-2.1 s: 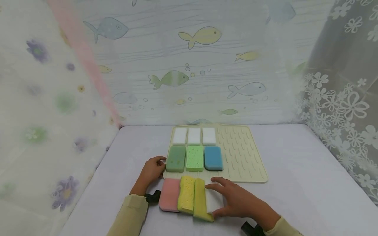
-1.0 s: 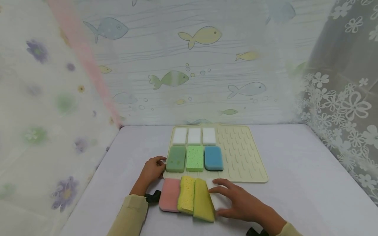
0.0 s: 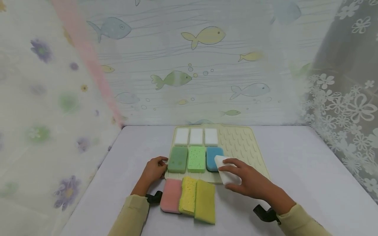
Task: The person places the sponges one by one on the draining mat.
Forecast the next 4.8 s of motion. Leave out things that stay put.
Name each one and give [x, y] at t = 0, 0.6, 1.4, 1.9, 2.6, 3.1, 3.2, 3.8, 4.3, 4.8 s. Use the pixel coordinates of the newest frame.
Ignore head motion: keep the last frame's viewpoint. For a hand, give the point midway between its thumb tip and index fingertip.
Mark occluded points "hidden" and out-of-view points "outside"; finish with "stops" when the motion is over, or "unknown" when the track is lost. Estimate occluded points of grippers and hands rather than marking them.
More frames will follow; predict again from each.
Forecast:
white sponge: [227, 170] [229, 156] [229, 141] [228, 137] stops
right hand: [221, 178] [222, 163] [222, 146] stops

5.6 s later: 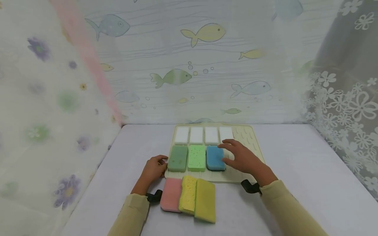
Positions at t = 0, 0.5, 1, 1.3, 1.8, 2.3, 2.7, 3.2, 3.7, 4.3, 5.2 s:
smooth dark yellow sponge: [205, 200] [205, 200] [205, 200] [206, 201] [206, 199] [208, 197] [209, 196] [212, 191] [220, 180] [228, 165] [236, 156]
right hand: [218, 154] [208, 176] [201, 198] [199, 204] [195, 205] [198, 207] [201, 206] [205, 200] [212, 190] [222, 174] [229, 164]

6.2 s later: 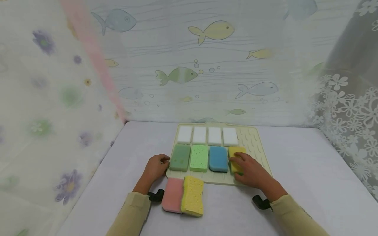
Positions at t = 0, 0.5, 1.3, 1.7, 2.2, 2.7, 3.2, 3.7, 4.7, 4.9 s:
right hand: [230, 166] [230, 167] [231, 169] [230, 169] [223, 175] [213, 183] [200, 193] [187, 198] [188, 202] [190, 203]

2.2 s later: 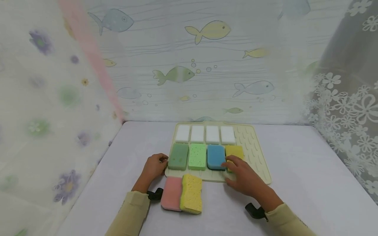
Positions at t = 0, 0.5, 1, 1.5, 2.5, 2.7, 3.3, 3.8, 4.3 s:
porous wavy yellow sponge: [191, 193] [191, 193] [191, 193] [191, 193] [193, 192] [194, 192] [198, 191] [204, 184] [219, 166]
right hand: [221, 172] [211, 181] [198, 191] [186, 196] [187, 200] [189, 201] [194, 200] [201, 194] [216, 176]

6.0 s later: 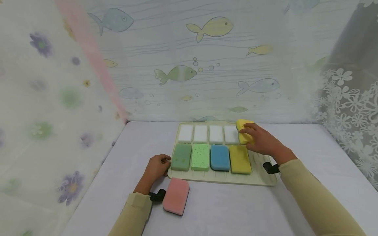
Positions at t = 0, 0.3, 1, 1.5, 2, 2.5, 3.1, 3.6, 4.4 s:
right hand: [242, 138] [244, 138] [245, 140] [246, 140] [245, 140] [246, 141] [236, 147] [222, 156] [191, 183]

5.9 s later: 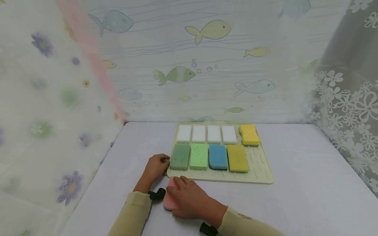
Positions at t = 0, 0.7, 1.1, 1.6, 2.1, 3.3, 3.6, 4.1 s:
pink sponge: [175, 193] [182, 192] [187, 190] [201, 178] [218, 166] [252, 154] [256, 155] [258, 158]
right hand: [168, 199] [180, 201] [187, 199] [201, 187] [219, 174] [249, 161] [252, 161] [254, 164]

